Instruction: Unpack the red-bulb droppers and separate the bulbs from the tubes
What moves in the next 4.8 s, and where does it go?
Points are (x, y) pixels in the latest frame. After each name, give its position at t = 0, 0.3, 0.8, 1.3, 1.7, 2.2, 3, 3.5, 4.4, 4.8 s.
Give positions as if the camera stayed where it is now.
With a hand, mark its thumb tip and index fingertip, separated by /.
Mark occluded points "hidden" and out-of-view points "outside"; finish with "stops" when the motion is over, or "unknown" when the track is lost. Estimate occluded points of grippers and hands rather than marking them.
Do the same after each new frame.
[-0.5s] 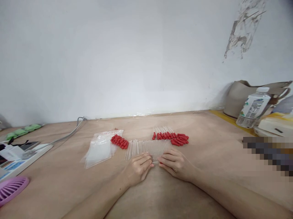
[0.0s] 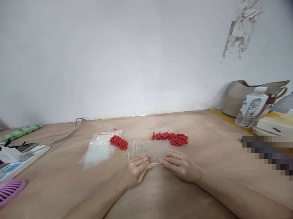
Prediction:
red rubber bulb: (163, 164) (180, 134) (184, 129) (179, 135) (179, 135) hidden hidden hidden hidden hidden
clear glass dropper tube: (154, 164) (140, 143) (139, 143) hidden hidden hidden hidden hidden hidden hidden
red rubber bulb: hidden hidden hidden hidden hidden hidden (169, 153) (162, 163) (180, 135) (189, 129)
clear glass dropper tube: hidden hidden hidden hidden hidden hidden (157, 150) (157, 162) (138, 145) (140, 144)
left hand: (149, 168)/(153, 166) (134, 146)/(137, 144) (138, 147)/(143, 139) (144, 158)/(146, 147) (141, 156)/(143, 148) (140, 154)/(143, 148) (145, 156)/(148, 145) (157, 166)/(158, 161) (135, 149)/(139, 143) (138, 146)/(143, 142)
right hand: (167, 165)/(161, 163) (183, 136)/(179, 134) (186, 131)/(185, 129) (179, 140)/(179, 138) (181, 134)/(180, 135) (167, 132)/(170, 132) (169, 152)/(167, 151) (162, 164)/(159, 162) (183, 141)/(179, 138) (191, 131)/(188, 129)

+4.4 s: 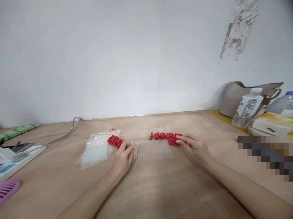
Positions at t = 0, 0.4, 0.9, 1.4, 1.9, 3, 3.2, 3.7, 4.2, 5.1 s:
red rubber bulb: (178, 135) (186, 130) (178, 133) (178, 135) hidden hidden hidden hidden hidden hidden
red rubber bulb: hidden hidden hidden hidden hidden (162, 159) (160, 162) (161, 164) (171, 152) (181, 130)
clear glass dropper tube: hidden hidden hidden hidden hidden (156, 158) (155, 160) (155, 163) (147, 154) (144, 145)
left hand: (133, 149)/(137, 143) (136, 146)/(141, 142) (146, 157)/(146, 147) (144, 156)/(147, 148) (142, 155)/(145, 149) (154, 161)/(156, 157) (154, 161)/(156, 158) (152, 165)/(156, 164) (143, 158)/(146, 156) (142, 151)/(148, 144)
right hand: (181, 141)/(177, 138) (188, 131)/(186, 129) (182, 134)/(182, 132) (184, 130)/(183, 131) (164, 132)/(167, 135) (163, 159)/(159, 157) (160, 162)/(158, 158) (163, 165)/(160, 164) (173, 156)/(169, 154) (180, 129)/(180, 130)

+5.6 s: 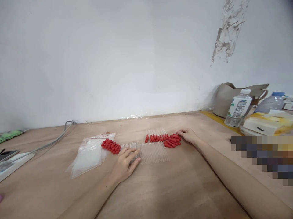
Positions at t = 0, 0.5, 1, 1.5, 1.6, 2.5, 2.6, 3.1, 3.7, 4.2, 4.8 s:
red rubber bulb: hidden hidden (167, 136) (168, 133) (167, 131) (155, 165) (155, 166) (156, 168) (171, 136) (184, 130) (175, 133)
clear glass dropper tube: hidden hidden hidden (165, 127) (165, 124) (148, 165) (148, 166) (147, 168) (132, 148) (127, 148) hidden
left hand: (139, 158)/(141, 151) (138, 160)/(141, 153) (138, 159)/(142, 153) (138, 160)/(142, 154) (138, 159)/(142, 154) (145, 167)/(148, 165) (145, 168)/(148, 166) (142, 170)/(146, 169) (126, 155)/(129, 151) (126, 149)/(128, 150) (133, 154)/(133, 151)
right hand: (176, 132)/(176, 134) (173, 129)/(174, 131) (164, 133)/(167, 134) (163, 127)/(164, 127) (163, 123)/(163, 124) (154, 166)/(155, 166) (154, 167)/(156, 167) (157, 167)/(154, 165) (172, 143)/(170, 139) (185, 131)/(185, 130) (177, 132)/(178, 133)

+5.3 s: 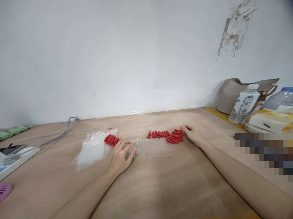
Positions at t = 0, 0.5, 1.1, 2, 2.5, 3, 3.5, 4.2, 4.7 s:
red rubber bulb: hidden hidden (166, 124) (155, 162) (159, 163) (182, 129) (180, 128) (176, 127) hidden
clear glass dropper tube: hidden hidden (160, 117) (150, 163) (151, 164) (136, 140) (138, 144) hidden hidden
left hand: (134, 149)/(136, 145) (140, 160)/(139, 146) (134, 155)/(135, 143) (147, 165)/(151, 163) (145, 165)/(149, 164) (131, 146)/(136, 139) (139, 150)/(141, 145) (139, 151)/(141, 147) (138, 152)/(141, 148)
right hand: (182, 126)/(180, 128) (167, 130)/(169, 129) (164, 122)/(165, 126) (157, 165)/(153, 162) (163, 164)/(157, 161) (182, 132)/(180, 130) (182, 128)/(184, 128) (178, 122)/(178, 124) (163, 119)/(163, 119)

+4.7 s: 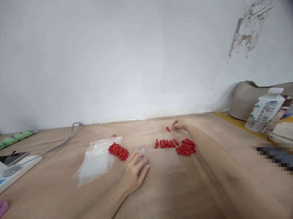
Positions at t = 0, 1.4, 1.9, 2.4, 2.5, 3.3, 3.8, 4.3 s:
red rubber bulb: (168, 129) (199, 142) hidden hidden hidden hidden hidden hidden
red rubber bulb: (176, 142) (176, 142) (176, 142) (176, 142) (175, 141) (170, 183) (170, 187) (174, 189)
clear glass dropper tube: hidden hidden hidden hidden (170, 135) (164, 180) (163, 185) (164, 188)
left hand: (147, 166)/(150, 161) (147, 166)/(150, 161) (147, 165)/(149, 160) (146, 165)/(149, 159) (147, 166)/(148, 158) (161, 183)/(164, 177) (161, 187)/(162, 184) (159, 191)/(162, 187)
right hand: (171, 126)/(171, 126) (192, 135)/(195, 138) (187, 132)/(188, 134) (175, 140)/(176, 140) (175, 139)/(176, 139) (171, 183)/(168, 181) (172, 189)/(167, 184) (178, 191)/(170, 189)

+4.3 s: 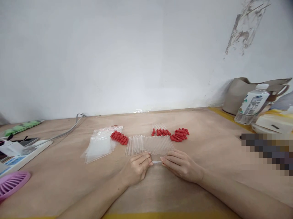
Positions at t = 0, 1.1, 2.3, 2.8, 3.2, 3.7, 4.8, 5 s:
red rubber bulb: (163, 162) (186, 123) hidden hidden hidden hidden hidden hidden
clear glass dropper tube: (156, 162) (147, 139) hidden hidden hidden hidden hidden hidden
red rubber bulb: hidden hidden (168, 132) (168, 131) (169, 137) (170, 149) (161, 160) (162, 161)
clear glass dropper tube: hidden hidden hidden hidden (165, 121) (159, 147) (156, 160) (157, 161)
left hand: (152, 164)/(155, 162) (144, 146)/(149, 140) (149, 152)/(151, 145) (145, 146)/(147, 144) (149, 137)/(147, 138) (144, 142)/(146, 138) (154, 162)/(157, 161) (153, 163)/(157, 162)
right hand: (167, 164)/(161, 163) (186, 124)/(187, 124) (173, 125)/(174, 127) (169, 130)/(170, 131) (170, 125)/(172, 130) (169, 149)/(167, 148) (162, 162)/(159, 161) (164, 162)/(160, 162)

